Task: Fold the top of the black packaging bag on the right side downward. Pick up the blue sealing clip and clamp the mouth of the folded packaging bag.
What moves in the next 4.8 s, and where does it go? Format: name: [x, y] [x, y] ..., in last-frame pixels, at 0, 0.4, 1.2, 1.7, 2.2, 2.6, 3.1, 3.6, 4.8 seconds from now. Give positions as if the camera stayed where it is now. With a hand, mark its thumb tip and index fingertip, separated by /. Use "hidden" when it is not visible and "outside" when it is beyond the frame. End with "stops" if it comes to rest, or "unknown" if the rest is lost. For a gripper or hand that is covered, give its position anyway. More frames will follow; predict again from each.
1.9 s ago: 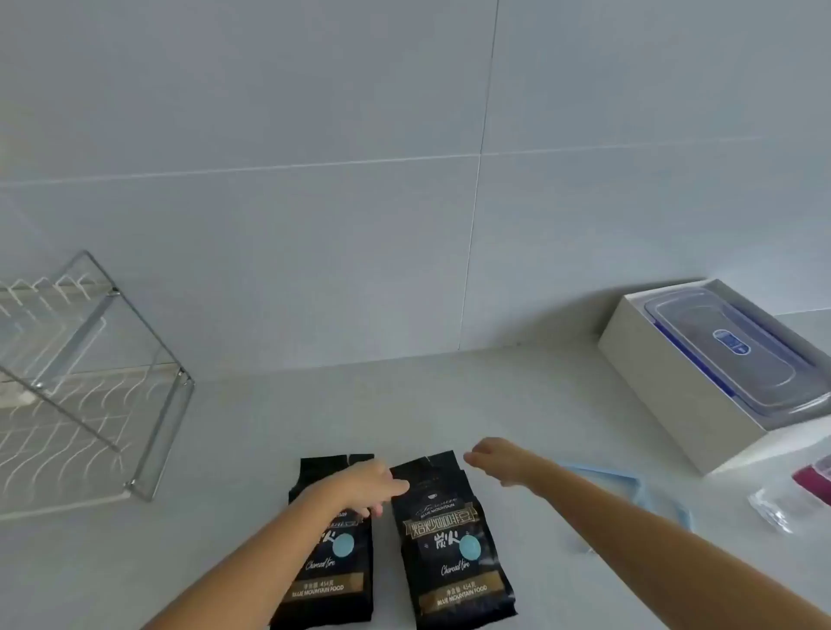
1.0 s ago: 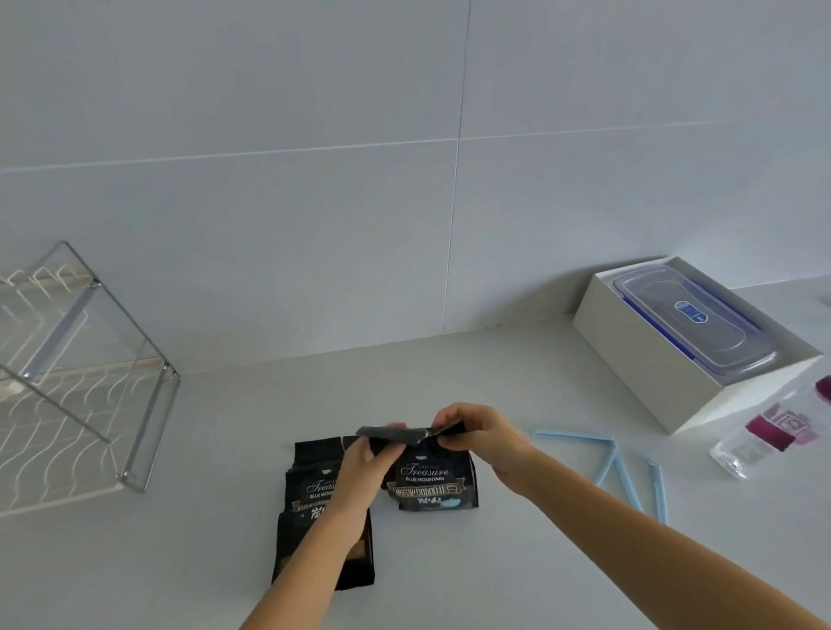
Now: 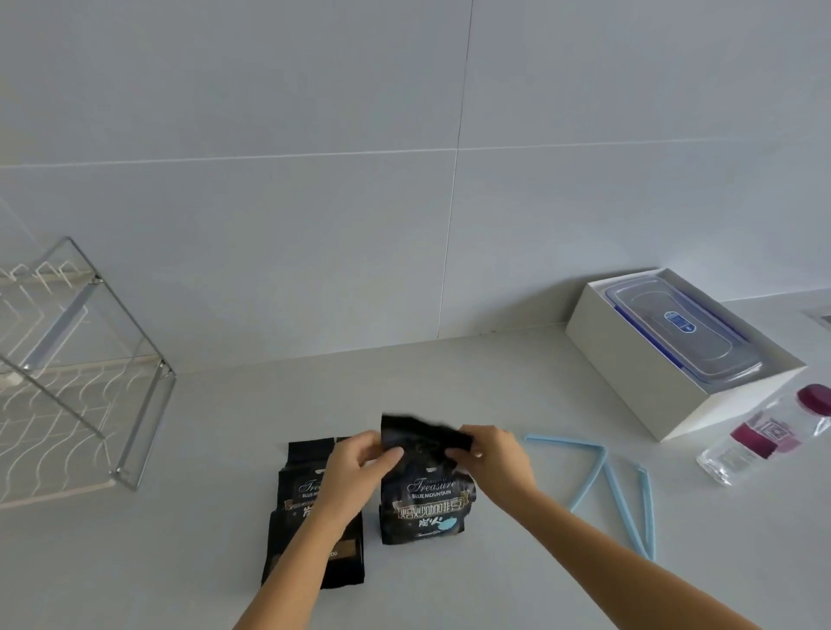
black coffee bag: [425, 483] [416, 496] [425, 458] [426, 455] [426, 475] [425, 480] [429, 478] stops
blue sealing clip: [588, 452] [588, 452] [588, 452] [588, 452] [588, 452] [588, 452] [588, 452] [588, 452] [487, 421]
left hand: [401, 451]/[404, 445] [398, 451]/[399, 444] [402, 453]/[393, 427] [398, 451]/[396, 428] [401, 447]/[397, 440] [396, 450]/[395, 434] [412, 456]/[411, 444] stops
right hand: [450, 452]/[451, 455] [441, 456]/[457, 461] [451, 446]/[465, 450] [462, 447]/[452, 419] [456, 449]/[451, 446] [455, 445]/[449, 442] [469, 445]/[467, 437] [540, 500]/[533, 485] [518, 447]/[518, 444]

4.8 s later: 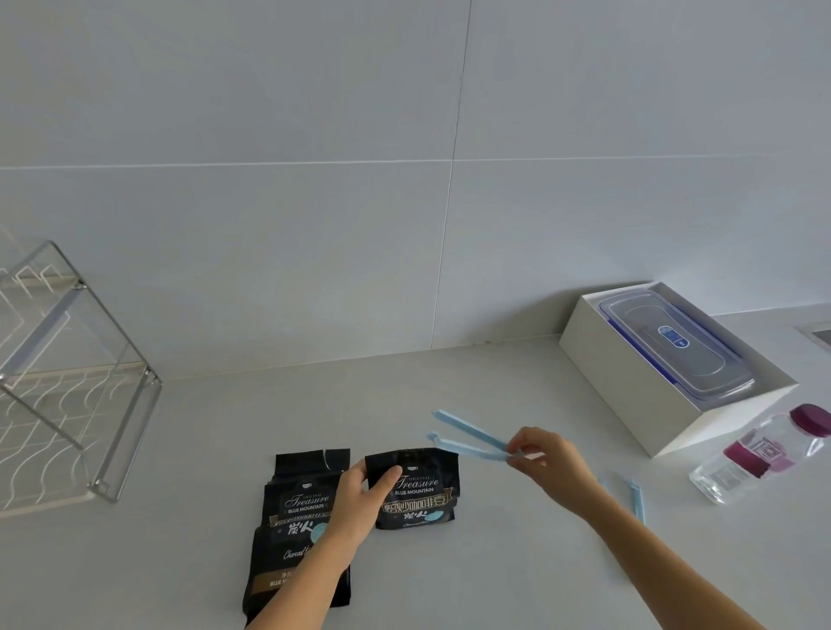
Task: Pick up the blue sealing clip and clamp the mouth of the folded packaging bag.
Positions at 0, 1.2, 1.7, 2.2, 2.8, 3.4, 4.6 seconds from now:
black coffee bag: [415, 490] [408, 511] [400, 510] [397, 508] stops
blue sealing clip: [478, 440] [357, 479] [370, 453] [374, 458] [374, 463] [381, 465] [385, 464]
left hand: [400, 466]/[401, 463] [397, 477]/[399, 478] [385, 485]/[396, 484] [363, 470]/[375, 461] stops
right hand: [509, 462]/[510, 460] [374, 492]/[380, 456] [360, 470]/[375, 461] [359, 468]/[379, 460] [364, 472]/[385, 463] [358, 464]/[368, 458] [355, 470]/[368, 466]

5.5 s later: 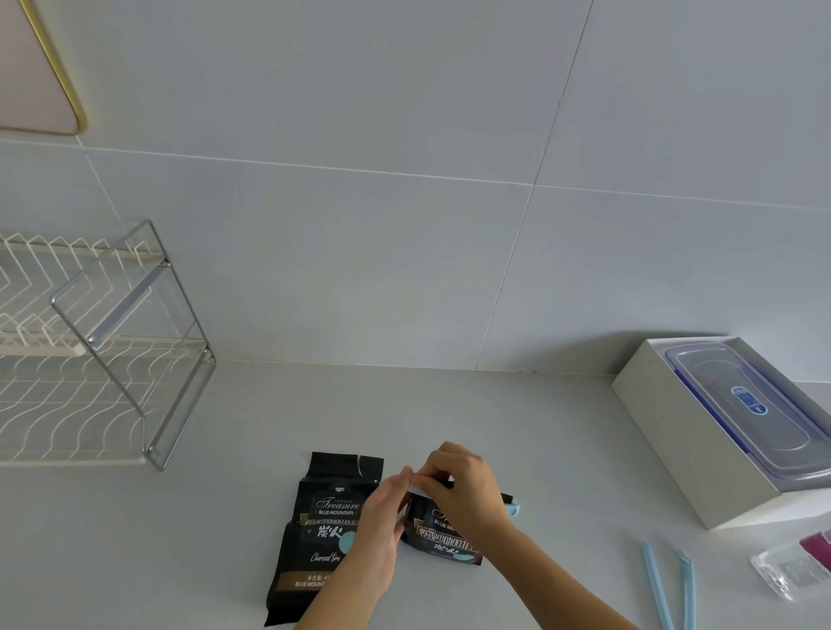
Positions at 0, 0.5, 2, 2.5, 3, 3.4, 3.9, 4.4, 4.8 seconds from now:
black coffee bag: [436, 527] [429, 534] [466, 534] [458, 537] [420, 538] [417, 542] [419, 541] [446, 521] [443, 516]
blue sealing clip: [461, 496] [456, 510] [427, 504] [436, 505] [445, 505] [447, 512] [447, 524] [441, 503] [440, 497]
left hand: [410, 471]/[420, 476] [412, 487]/[401, 492] [494, 496]/[489, 498] [488, 510]/[476, 508] [430, 504]/[440, 492] [422, 511]/[434, 508] [430, 521]/[437, 491] [438, 494]/[436, 475] [424, 486]/[429, 485]
right hand: [414, 475]/[420, 486] [405, 483]/[423, 496] [489, 480]/[478, 495] [487, 485]/[469, 500] [404, 487]/[411, 478] [400, 497]/[409, 493] [407, 499]/[417, 509] [454, 486]/[462, 488] [488, 448]/[501, 484]

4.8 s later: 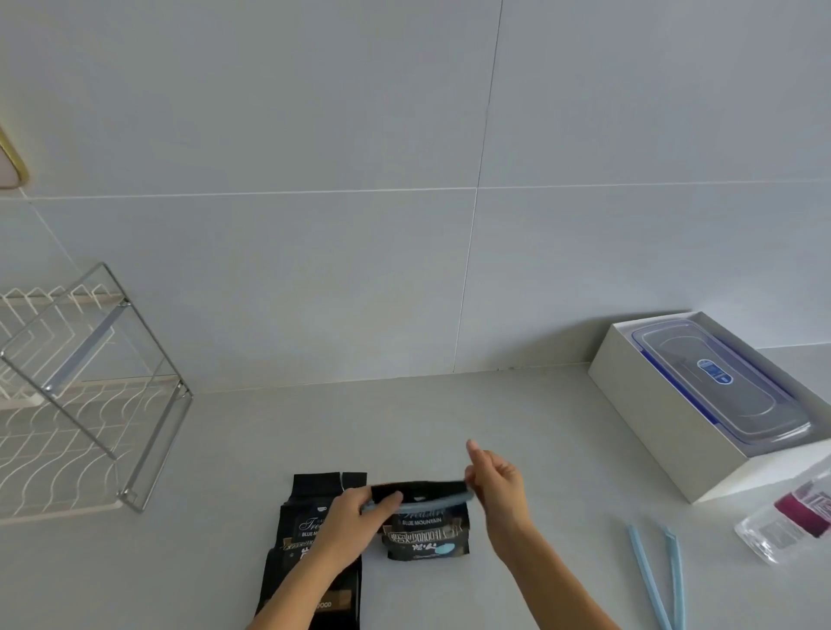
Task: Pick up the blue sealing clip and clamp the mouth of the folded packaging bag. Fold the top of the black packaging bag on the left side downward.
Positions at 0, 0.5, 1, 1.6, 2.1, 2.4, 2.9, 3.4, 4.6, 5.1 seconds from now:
black coffee bag: [425, 523] [428, 520] [432, 518] [457, 527] [426, 516] [375, 476] [197, 515] stops
black coffee bag: [306, 549] [306, 549] [306, 549] [306, 549] [306, 549] [306, 549] [306, 549] [306, 549] [428, 520] [435, 517]
blue sealing clip: [421, 504] [422, 501] [430, 499] [433, 507] [420, 495] [368, 467] [186, 500] [187, 488] stops
left hand: [401, 495]/[406, 493] [406, 492]/[409, 478] [415, 487]/[416, 466] [466, 495]/[457, 498] [403, 506]/[396, 490] [344, 476]/[336, 447] [165, 503]/[170, 478] [197, 572]/[193, 567] [407, 521]/[399, 516] [421, 526]/[380, 476]
right hand: [459, 450]/[474, 483] [436, 467]/[438, 486] [461, 475]/[444, 485] [479, 487]/[452, 493] [476, 484]/[446, 489] [428, 461]/[404, 456] [233, 483]/[238, 478] [347, 517]/[360, 498] [457, 515]/[447, 502] [461, 512]/[453, 481]

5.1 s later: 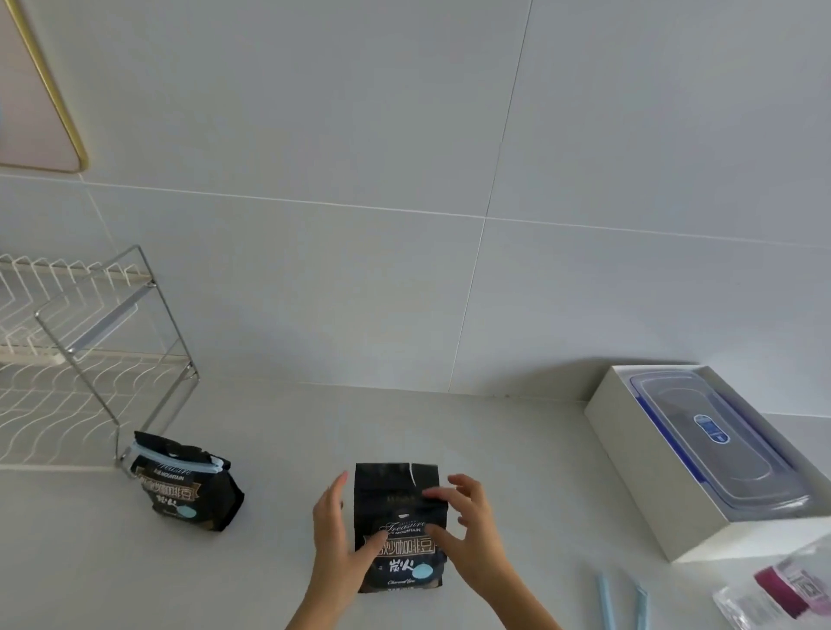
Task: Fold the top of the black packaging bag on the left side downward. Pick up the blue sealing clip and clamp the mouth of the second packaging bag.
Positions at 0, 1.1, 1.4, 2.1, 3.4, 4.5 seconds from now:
black coffee bag: [400, 527] [407, 561] [405, 556] [406, 552] [400, 574] [378, 570]
blue sealing clip: [625, 607] [625, 607] [625, 607] [504, 511] [402, 537] [407, 536]
left hand: [385, 534]/[354, 480] [392, 541]/[389, 535] [391, 531]/[392, 529] [393, 525]/[391, 528] [385, 546]/[387, 548] [355, 534]/[348, 541]
right hand: [426, 528]/[422, 495] [453, 535]/[448, 536] [578, 611]/[601, 589] [522, 556]/[514, 539] [350, 539]/[359, 518] [348, 521]/[357, 528]

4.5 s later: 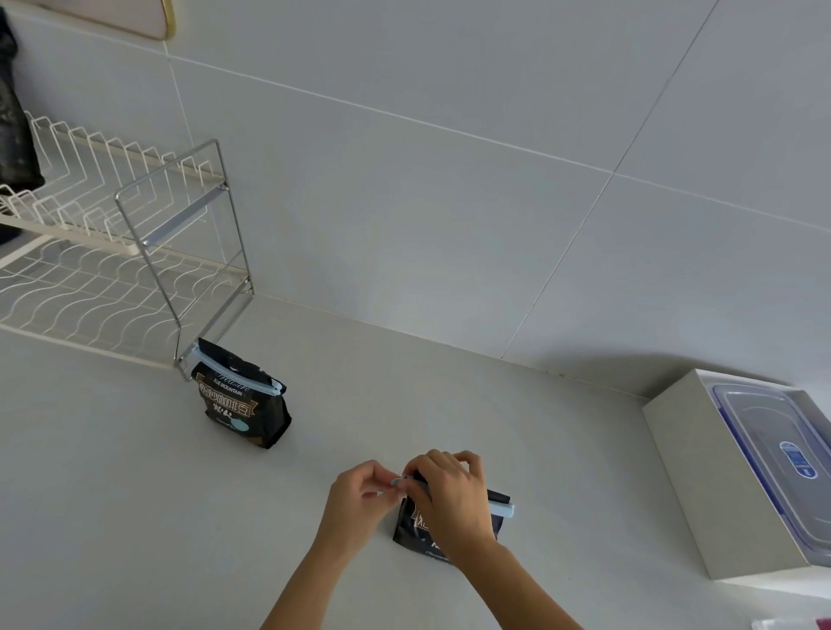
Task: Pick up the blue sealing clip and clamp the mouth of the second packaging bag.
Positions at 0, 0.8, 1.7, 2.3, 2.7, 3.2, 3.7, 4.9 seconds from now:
black coffee bag: [426, 526] [439, 528] [439, 531] [479, 537] [480, 537] [479, 533] [474, 535] [452, 522]
blue sealing clip: [454, 498] [465, 507] [464, 525] [482, 527] [483, 521] [481, 515] [476, 516] [470, 512]
left hand: [407, 486]/[399, 491] [417, 469]/[404, 492] [413, 497]/[396, 508] [488, 510]/[490, 499] [495, 511]/[494, 506] [493, 515]/[483, 515] [492, 512]/[487, 506] [440, 499]/[446, 495]
right hand: [401, 473]/[408, 480] [418, 472]/[426, 482] [418, 501]/[425, 504] [515, 493]/[497, 500] [508, 487]/[484, 494] [508, 482]/[483, 485] [499, 491]/[483, 495] [467, 502]/[471, 504]

